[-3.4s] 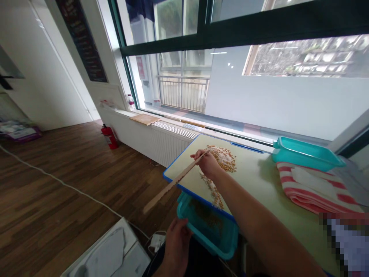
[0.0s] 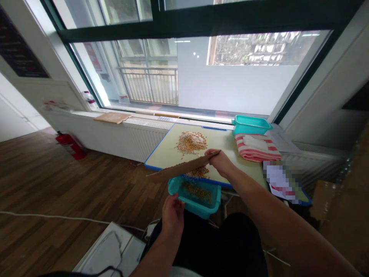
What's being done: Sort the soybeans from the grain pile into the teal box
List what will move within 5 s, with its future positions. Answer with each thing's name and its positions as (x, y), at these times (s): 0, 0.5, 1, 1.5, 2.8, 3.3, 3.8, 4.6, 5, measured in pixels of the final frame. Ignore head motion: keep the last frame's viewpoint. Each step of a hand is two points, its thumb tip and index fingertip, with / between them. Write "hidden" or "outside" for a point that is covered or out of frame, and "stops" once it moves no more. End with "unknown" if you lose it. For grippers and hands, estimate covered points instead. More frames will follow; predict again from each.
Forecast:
brown cardboard piece: (182, 168) (184, 172) (212, 166) (240, 160) (214, 168) (206, 172) (207, 168) (213, 169) (201, 173)
teal plastic box: (195, 195) (197, 196) (200, 195) (197, 196) (191, 194) (189, 193) (186, 192) (182, 192) (181, 192)
small batch of soybeans: (198, 172) (205, 175) (205, 175) (205, 175) (203, 175) (196, 176) hidden hidden hidden
left hand: (178, 194)/(175, 197) (180, 195)/(177, 199) (184, 191)/(181, 198) (182, 193)/(180, 198) (176, 192)/(175, 197) (175, 191)/(175, 196) (172, 190)/(172, 195) (166, 189)/(166, 194) (166, 189)/(165, 193)

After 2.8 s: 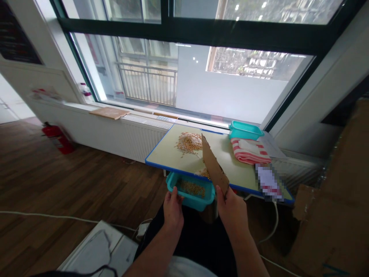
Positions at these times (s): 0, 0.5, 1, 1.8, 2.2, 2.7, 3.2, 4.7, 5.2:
brown cardboard piece: (214, 166) (207, 170) (208, 166) (212, 167) (202, 170) (194, 171) (194, 129) (230, 142) (235, 143)
teal plastic box: (191, 190) (189, 189) (187, 188) (182, 188) (181, 188) (180, 188) (179, 187) (172, 190) (171, 188)
left hand: (177, 187)/(176, 192) (176, 187)/(175, 192) (173, 185)/(172, 190) (167, 184)/(167, 189) (168, 185)/(166, 188) (167, 184)/(165, 189) (164, 185)/(163, 189) (155, 186)/(154, 188) (153, 181)/(153, 183)
right hand: (219, 187)/(220, 186) (211, 190)/(212, 187) (212, 187)/(215, 184) (221, 188)/(223, 186) (209, 191)/(211, 188) (204, 195)/(204, 189) (205, 148)/(206, 143) (231, 154)/(232, 154) (232, 156)/(236, 158)

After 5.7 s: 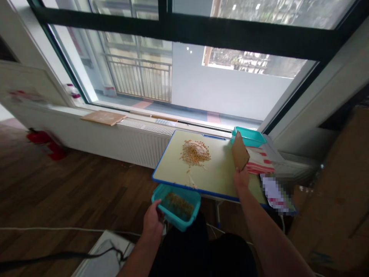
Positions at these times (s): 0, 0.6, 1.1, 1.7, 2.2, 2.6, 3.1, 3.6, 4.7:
brown cardboard piece: (240, 152) (241, 162) (231, 165) (220, 168) (214, 173) (213, 174) (208, 178) (205, 182) (197, 189)
teal plastic box: (176, 206) (178, 216) (185, 212) (185, 215) (184, 215) (184, 214) (181, 213) (180, 213) (178, 216)
left hand: (161, 201)/(158, 205) (163, 216)/(160, 221) (173, 216)/(170, 216) (172, 216)/(169, 213) (171, 215)/(168, 213) (170, 214)/(167, 212) (168, 213)/(166, 211) (167, 213)/(164, 211) (167, 214)/(163, 214)
right hand: (239, 170)/(242, 166) (242, 183)/(243, 180) unknown

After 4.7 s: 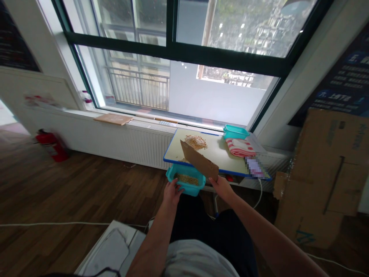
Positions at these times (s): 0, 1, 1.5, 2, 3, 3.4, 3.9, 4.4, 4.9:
brown cardboard piece: (199, 161) (217, 157) (225, 155) (201, 136) (174, 147) (172, 146) (175, 144) stops
teal plastic box: (186, 180) (182, 176) (181, 175) (182, 174) (179, 174) (179, 177) (180, 174) (183, 173) (184, 174)
left hand: (178, 179)/(175, 180) (172, 178)/(170, 178) (172, 178)/(170, 179) (173, 176)/(170, 177) (169, 177)/(167, 178) (170, 181)/(167, 182) (171, 178)/(168, 178) (174, 175)/(171, 176) (176, 176)/(173, 176)

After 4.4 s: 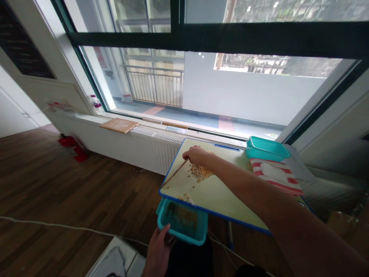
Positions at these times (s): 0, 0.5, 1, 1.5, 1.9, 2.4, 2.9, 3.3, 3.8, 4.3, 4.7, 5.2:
brown cardboard piece: (175, 173) (177, 174) (179, 178) (183, 185) (183, 187) (185, 191) (189, 195) (191, 199) (196, 205) (203, 214) (209, 220) (211, 223)
teal plastic box: (183, 221) (184, 222) (183, 219) (187, 225) (186, 224) (185, 226) (191, 230) (196, 232) (201, 233) (210, 237) (214, 238) (221, 240)
left hand: (168, 226)/(166, 224) (171, 226)/(168, 224) (172, 224)/(169, 225) (176, 230)/(172, 229) (175, 231)/(171, 230) (173, 230)/(169, 230) (180, 233)/(175, 235) (185, 234)/(180, 237) (190, 233)/(185, 236) (198, 236)/(193, 239) (203, 237)/(197, 241) (210, 238)/(203, 238)
right hand: (191, 159)/(186, 160) (193, 162)/(188, 163) (197, 167)/(192, 167) (201, 172)/(195, 172) (203, 175)/(197, 175) (206, 178)/(199, 178) (211, 183)/(204, 183) (213, 185)/(205, 184) (218, 189)/(210, 190) (226, 195)/(217, 196) (234, 202)/(224, 202) (233, 201)/(225, 202)

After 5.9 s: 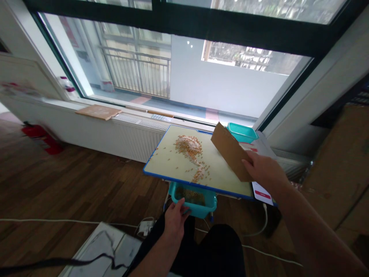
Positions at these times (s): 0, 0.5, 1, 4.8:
brown cardboard piece: (232, 152) (229, 167) (219, 165) (200, 167)
teal plastic box: (193, 199) (193, 198) (192, 197) (181, 199)
left hand: (185, 200)/(181, 203) (184, 199)/(181, 203) (184, 199)/(181, 202) (174, 200)/(170, 205)
right hand: (243, 160)/(243, 156) (235, 168)/(236, 164) (228, 174)/(225, 169) (201, 172)/(205, 164)

